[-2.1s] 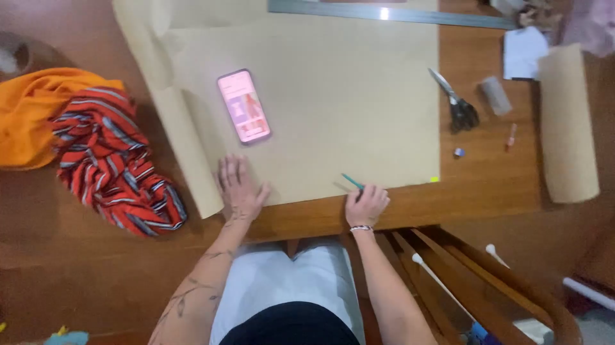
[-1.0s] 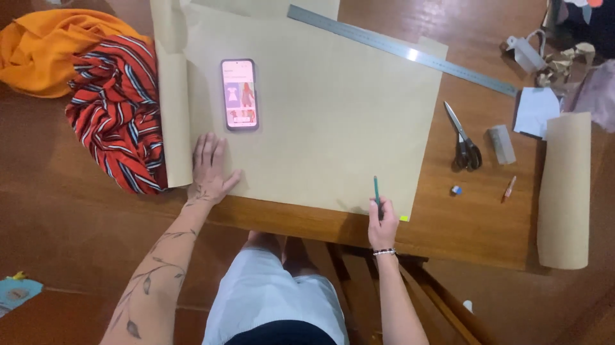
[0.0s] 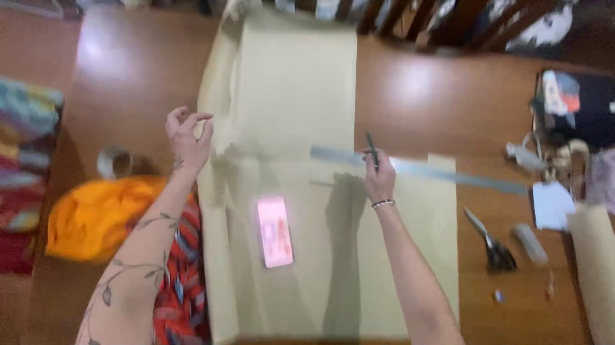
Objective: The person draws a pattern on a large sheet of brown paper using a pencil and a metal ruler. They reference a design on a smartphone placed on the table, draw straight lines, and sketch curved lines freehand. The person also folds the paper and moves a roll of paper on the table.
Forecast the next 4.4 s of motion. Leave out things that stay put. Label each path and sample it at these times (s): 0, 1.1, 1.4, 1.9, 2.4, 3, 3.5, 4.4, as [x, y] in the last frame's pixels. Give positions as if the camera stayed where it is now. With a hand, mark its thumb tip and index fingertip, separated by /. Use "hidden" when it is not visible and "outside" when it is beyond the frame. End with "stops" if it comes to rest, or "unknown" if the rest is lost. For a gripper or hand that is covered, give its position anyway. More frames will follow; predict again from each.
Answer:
green pencil: [372, 150] [322, 18] [328, 133] [425, 236] [438, 288] [359, 222] [333, 156] [327, 148]
large sheet of brown paper: [312, 201] [303, 164] [303, 156] stops
left hand: [209, 123]/[209, 118] [189, 19]/[199, 5] [223, 53]/[210, 17] [353, 336]/[356, 321] [337, 317]/[325, 297] [328, 308]/[315, 283] stops
right hand: [370, 154]/[365, 153] [324, 23]/[331, 12] [326, 122]/[324, 125] [417, 225]/[403, 221] [423, 285]/[424, 283] [351, 227]/[349, 222] [326, 157]/[327, 154] [321, 150]/[321, 148]

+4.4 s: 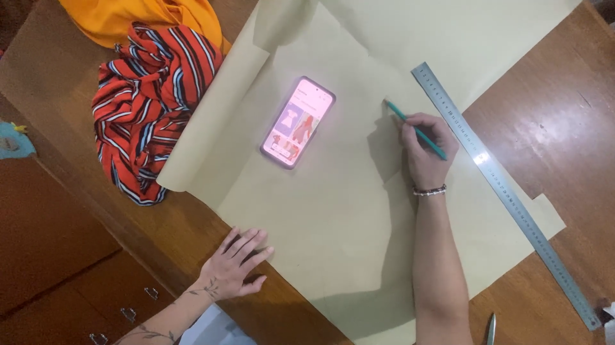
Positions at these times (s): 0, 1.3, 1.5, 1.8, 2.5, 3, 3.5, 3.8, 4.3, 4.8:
green pencil: [415, 129] [416, 131] [415, 135] [411, 134] [411, 142] [397, 164] [395, 168] [412, 136] [393, 159] [388, 175]
right hand: [405, 125]/[408, 123] [406, 124]/[407, 123] [405, 131]/[404, 129] [403, 132]/[401, 128] [402, 136]/[401, 136] [386, 159]/[384, 164] [383, 165]/[381, 168] [402, 130]/[403, 131] [384, 155]/[385, 157] [376, 170]/[379, 174]

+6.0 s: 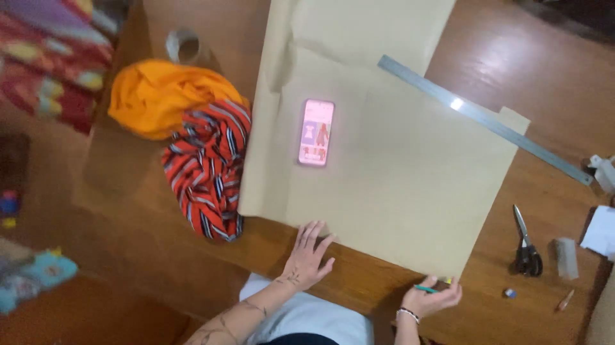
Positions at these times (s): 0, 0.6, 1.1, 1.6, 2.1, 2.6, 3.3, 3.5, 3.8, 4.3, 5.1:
green pencil: [428, 289] [420, 294] [306, 176] [308, 160] [308, 159] [307, 166] [384, 205] [423, 248] [438, 277] [474, 226] [501, 141]
long metal ruler: [483, 119] [483, 119] [483, 119] [483, 119] [483, 119] [483, 119] [483, 119] [483, 119] [483, 119] [483, 119] [474, 131]
left hand: [333, 258]/[333, 236] [313, 250]/[326, 227] [310, 251]/[315, 231] [309, 243]/[313, 224] [308, 241]/[315, 222] [309, 243]/[313, 225] [312, 246]/[325, 224] [311, 249]/[326, 224] [313, 250]/[329, 226] [354, 236]/[348, 212] [421, 131]/[417, 101]
right hand: [436, 280]/[454, 279] [438, 292]/[445, 288] [298, 196]/[300, 199] [299, 179]/[300, 184] [298, 178]/[299, 183] [298, 184]/[300, 189] [361, 214]/[354, 214] [399, 244]/[399, 243] [420, 272]/[410, 271] [454, 218]/[457, 221] [499, 149]/[502, 143]

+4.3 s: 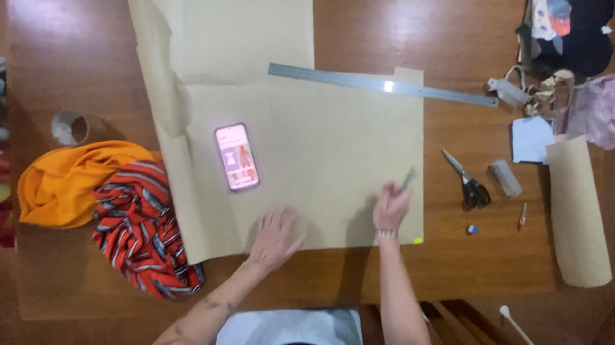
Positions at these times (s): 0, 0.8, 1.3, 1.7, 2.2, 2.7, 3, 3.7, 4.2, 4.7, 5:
green pencil: [406, 183] [403, 98] [407, 97] [410, 93] [415, 98] [419, 90] [423, 86] [433, 84] [433, 88] stops
long metal ruler: [384, 86] [378, 97] [375, 101] [374, 101] [372, 104] [375, 102] [393, 97] [416, 97] stops
left hand: [306, 238]/[295, 217] [328, 117]/[313, 92] [319, 128]/[298, 102] [319, 131]/[300, 104] [320, 130]/[299, 102] [323, 132]/[304, 102] [342, 148]/[327, 108] [370, 149]/[357, 107] stops
right hand: [386, 184]/[391, 184] [405, 104]/[406, 99] [407, 106]/[406, 109] [409, 101]/[410, 105] [412, 106]/[412, 110] [415, 101]/[417, 99] [402, 93]/[428, 88] [410, 89]/[426, 92] [412, 91]/[430, 92] [417, 93]/[427, 96] [416, 96]/[424, 103]

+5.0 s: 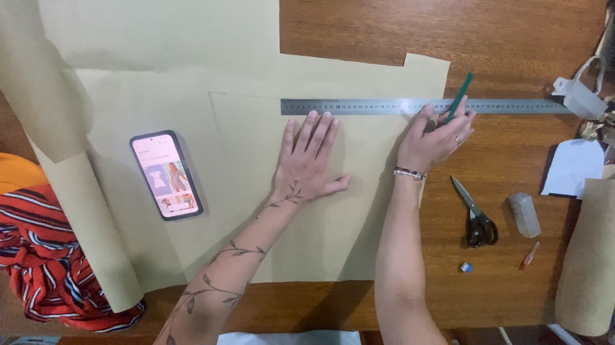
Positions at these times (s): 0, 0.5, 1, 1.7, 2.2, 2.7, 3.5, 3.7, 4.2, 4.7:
green pencil: [458, 99] [462, 100] [464, 99] [462, 98] [461, 100] [461, 99] [461, 97] [462, 96] [446, 97] [408, 115]
long metal ruler: [430, 106] [430, 109] [428, 108] [426, 108] [427, 108] [427, 108] [427, 106] [427, 106] [407, 110] [366, 128]
left hand: [348, 174]/[337, 121] [347, 175]/[338, 124] [346, 174]/[338, 123] [347, 171]/[337, 122] [347, 170]/[338, 123] [347, 170]/[339, 124] [347, 170]/[338, 122] [346, 170]/[338, 122] [333, 161]/[317, 118] [284, 157]/[265, 117]
right hand: [430, 105]/[439, 116] [435, 107]/[448, 109] [436, 107]/[455, 105] [434, 106]/[462, 102] [435, 105]/[454, 104] [435, 105]/[443, 113] [435, 104]/[443, 112] [436, 106]/[443, 115] [423, 107]/[433, 117] [364, 120]/[396, 126]

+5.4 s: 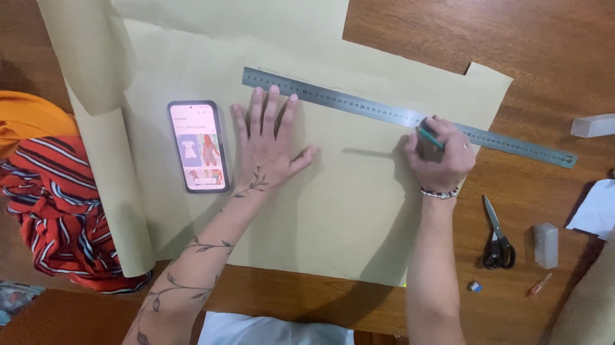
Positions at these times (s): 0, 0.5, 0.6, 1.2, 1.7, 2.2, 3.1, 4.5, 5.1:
green pencil: [430, 139] [423, 141] [423, 140] [425, 137] [428, 136] [428, 136] [430, 133] [435, 137] [310, 59]
long metal ruler: [407, 118] [403, 115] [402, 115] [401, 112] [402, 112] [403, 113] [404, 113] [400, 113] [381, 112]
left hand: [311, 147]/[295, 97] [310, 146]/[288, 93] [311, 146]/[286, 93] [310, 146]/[284, 93] [312, 146]/[284, 93] [313, 145]/[285, 93] [311, 147]/[289, 94] [312, 146]/[288, 93] [311, 150]/[281, 93]
right hand: [411, 130]/[427, 135] [405, 139]/[423, 144] [404, 139]/[421, 144] [406, 137]/[421, 143] [407, 138]/[423, 141] [409, 137]/[424, 140] [418, 132]/[426, 137] [419, 137]/[425, 132] [271, 62]/[277, 60]

